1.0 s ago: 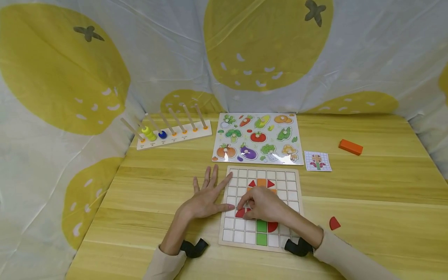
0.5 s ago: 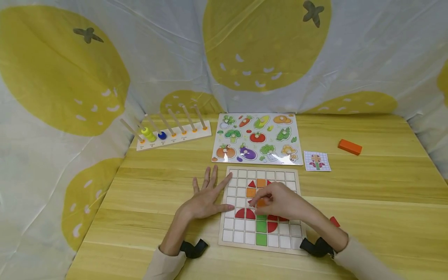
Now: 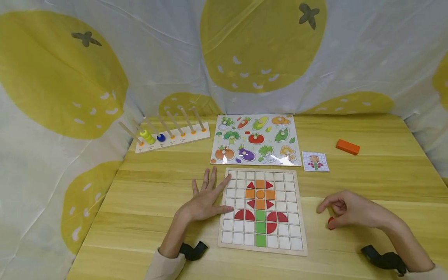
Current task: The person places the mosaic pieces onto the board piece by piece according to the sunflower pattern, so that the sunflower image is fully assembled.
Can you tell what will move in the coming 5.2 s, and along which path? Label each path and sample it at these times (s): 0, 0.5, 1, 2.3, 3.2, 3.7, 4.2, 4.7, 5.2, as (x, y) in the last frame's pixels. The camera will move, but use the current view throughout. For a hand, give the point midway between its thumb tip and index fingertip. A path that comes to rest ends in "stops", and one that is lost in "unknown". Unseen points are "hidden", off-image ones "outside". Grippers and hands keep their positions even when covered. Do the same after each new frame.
red quarter-circle mosaic piece: (331, 222) (320, 200) (314, 192) (314, 200) (314, 196) (318, 194) (320, 200) (316, 199) (316, 198)
right hand: (318, 220) (316, 201) (310, 194) (309, 203) (309, 200) (314, 199) (317, 201) (313, 201) (312, 200)

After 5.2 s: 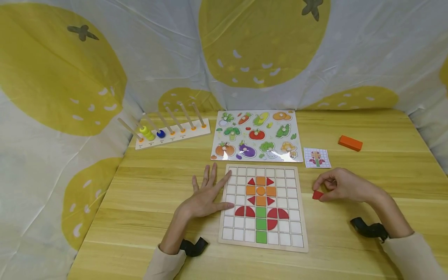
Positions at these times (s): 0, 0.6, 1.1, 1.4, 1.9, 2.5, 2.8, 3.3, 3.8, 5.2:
red quarter-circle mosaic piece: (318, 195) (268, 203) (249, 223) stops
right hand: (313, 197) (265, 206) (246, 227) (245, 227) (247, 227) (244, 226) stops

